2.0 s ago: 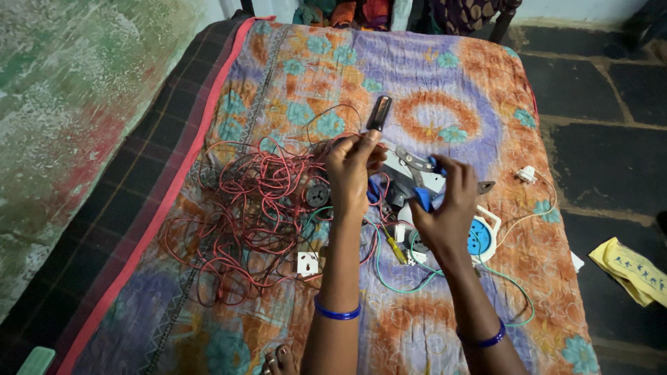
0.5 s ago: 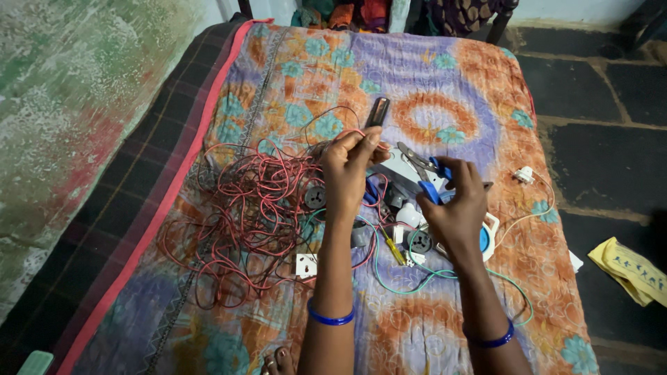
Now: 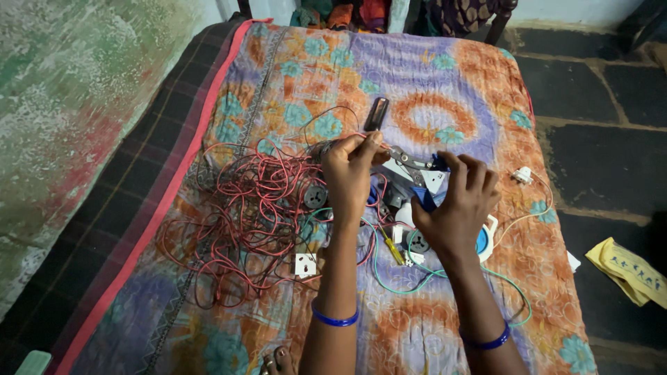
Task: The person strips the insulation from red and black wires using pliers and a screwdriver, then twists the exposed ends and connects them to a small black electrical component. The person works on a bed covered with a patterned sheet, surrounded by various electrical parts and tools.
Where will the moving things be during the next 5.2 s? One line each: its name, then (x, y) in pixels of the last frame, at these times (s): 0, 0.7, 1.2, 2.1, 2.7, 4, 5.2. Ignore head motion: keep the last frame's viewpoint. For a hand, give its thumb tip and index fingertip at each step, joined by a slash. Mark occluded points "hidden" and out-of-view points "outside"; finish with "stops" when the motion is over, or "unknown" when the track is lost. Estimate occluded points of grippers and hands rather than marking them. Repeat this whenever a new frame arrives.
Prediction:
small blue-handled wire stripper: (417, 173) (421, 170) (424, 171) (422, 166) (426, 170) (408, 270) (408, 270)
red wire: (353, 135) (360, 148) (360, 147) (358, 145) (355, 144) (370, 153) (375, 151)
left hand: (377, 135)/(384, 141) (380, 145)/(380, 135) (378, 143)/(383, 135) (379, 143)/(381, 133) (376, 143)/(380, 135) (386, 158)/(390, 155) (390, 160)/(397, 151)
right hand: (416, 197)/(443, 154) (418, 193)/(443, 156) (422, 195)/(444, 154) (421, 190)/(445, 147) (427, 189)/(441, 157) (406, 181)/(410, 171) (433, 180)/(426, 184)

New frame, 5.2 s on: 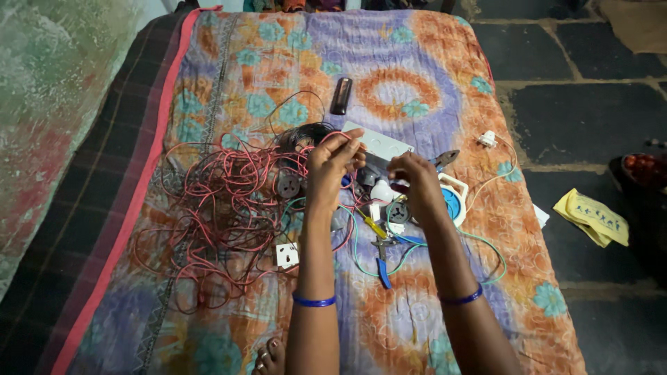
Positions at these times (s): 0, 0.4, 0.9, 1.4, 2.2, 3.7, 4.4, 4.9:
red wire: (338, 134) (345, 133) (357, 138) (368, 143) (413, 160) (427, 167) (411, 162) (408, 191)
left hand: (354, 142)/(361, 132) (359, 141)/(365, 133) (372, 141)/(374, 140) (382, 145)/(385, 142) (413, 162)/(410, 167) (422, 167)/(418, 168) (410, 165)/(406, 160) (323, 134)/(335, 141)
right hand: (398, 158)/(393, 163) (376, 156)/(378, 157) (383, 151)/(388, 148) (408, 154)/(404, 163) (421, 163)/(423, 157) (437, 151)/(428, 152) (421, 156)/(418, 156) (433, 158)/(430, 161)

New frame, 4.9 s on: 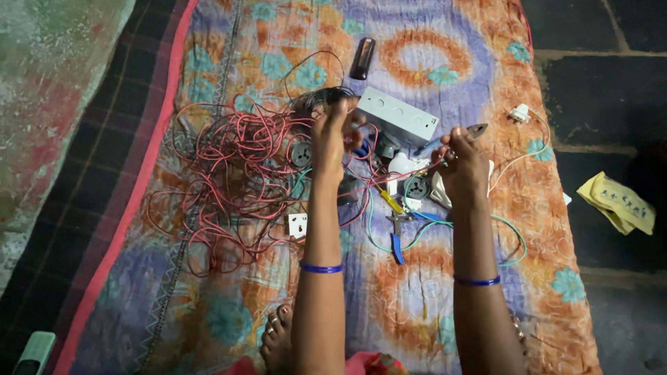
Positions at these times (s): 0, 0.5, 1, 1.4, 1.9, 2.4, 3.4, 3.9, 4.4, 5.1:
large blue-handled pliers: (469, 133) (469, 133) (469, 133) (469, 133) (469, 133) (469, 133) (469, 133) (469, 133) (469, 133) (480, 104)
black wire: hidden hidden (429, 107) (424, 121) (430, 114) (436, 109) (438, 106) (434, 100) (420, 108) (406, 112)
left hand: (341, 100)/(354, 108) (390, 80)/(406, 73) (396, 104)/(404, 106) (413, 126)/(412, 131) (417, 119)/(413, 123) (430, 111)/(432, 107) (430, 106)/(436, 116) (429, 103)/(424, 101) (420, 109)/(414, 108) (400, 114)/(403, 109)
right hand: (458, 132)/(454, 135) (430, 132)/(449, 116) (420, 121)/(419, 118) (441, 113)/(442, 107) (464, 106)/(456, 104) (463, 111)/(452, 100) (493, 111)/(476, 89) (411, 196)/(418, 193) (393, 232)/(408, 213) (432, 143)/(438, 147)

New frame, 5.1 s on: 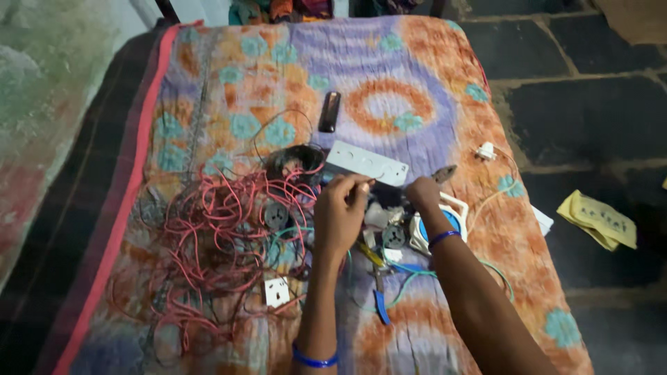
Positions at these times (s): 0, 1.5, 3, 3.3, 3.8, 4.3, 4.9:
large blue-handled pliers: (438, 178) (461, 168) (387, 361) (396, 346) (434, 321) hidden hidden
black wire: (371, 182) (335, 161) (330, 173) (335, 178) (351, 163) (321, 158) (292, 161)
left hand: (365, 185)/(368, 179) (329, 168)/(327, 164) (332, 175)/(329, 169) (332, 177)/(329, 174) (355, 172)/(341, 185) (335, 151)/(343, 160) (305, 161)/(317, 164)
right hand: (409, 188)/(417, 190) (445, 191)/(446, 177) (410, 206)/(405, 197) (436, 198)/(411, 196) (443, 198)/(424, 186) (426, 215)/(409, 201) (392, 253)/(374, 261)

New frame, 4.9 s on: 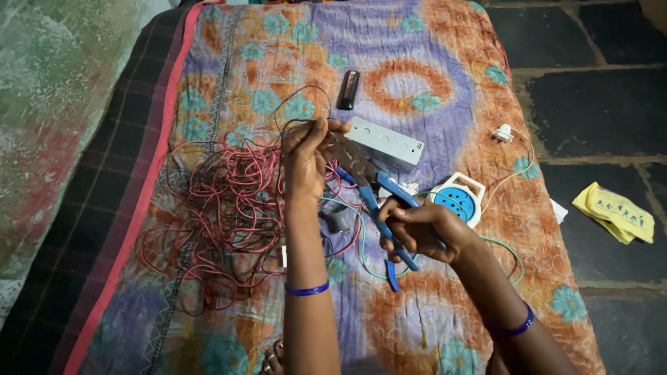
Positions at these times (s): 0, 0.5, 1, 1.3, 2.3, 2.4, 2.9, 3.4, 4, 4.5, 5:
large blue-handled pliers: (367, 177) (381, 163) (392, 147) (394, 145) (378, 169) (378, 168) (373, 189) (392, 149) (394, 146) (377, 168) (372, 195)
black wire: (308, 121) (283, 103) (321, 109) (324, 108) (316, 105) (315, 105) (285, 103) (310, 102) (321, 103) stops
left hand: (321, 121)/(332, 125) (293, 98)/(303, 98) (338, 105)/(347, 108) (341, 104)/(353, 110) (327, 103)/(341, 110) (325, 100)/(341, 106) (298, 89)/(315, 91) (327, 95)/(342, 91) (341, 95)/(357, 100) (333, 101)/(349, 106) (277, 85)/(289, 77)
right hand: (398, 209)/(381, 217) (394, 202)/(396, 190) (417, 183)/(401, 167) (427, 183)/(406, 163) (410, 213)/(393, 213) (402, 217)/(387, 214) (403, 236)/(397, 217) (415, 199)/(410, 177) (423, 195)/(416, 170) (403, 214)/(387, 213) (397, 237)/(385, 234)

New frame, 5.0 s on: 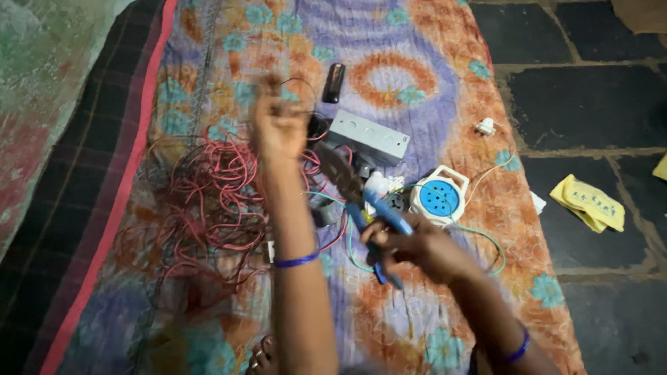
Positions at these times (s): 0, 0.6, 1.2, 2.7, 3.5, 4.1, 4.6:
large blue-handled pliers: (356, 194) (391, 150) (392, 149) (399, 180) (490, 219) stops
black wire: (304, 102) (304, 103) (319, 105) (247, 89) (367, 122) (383, 135) (393, 141)
left hand: (260, 79)/(273, 72) (319, 94)/(332, 96) (339, 101)/(353, 104) (265, 74)/(281, 82) (367, 119)/(378, 116) (391, 135)/(405, 137) (388, 143)/(389, 140)
right hand: (380, 236)/(368, 234) (403, 192)/(402, 174) (411, 183)/(406, 169) (404, 212)/(401, 207) (429, 182)/(437, 175) (405, 121)/(399, 125) (403, 129)/(400, 134)

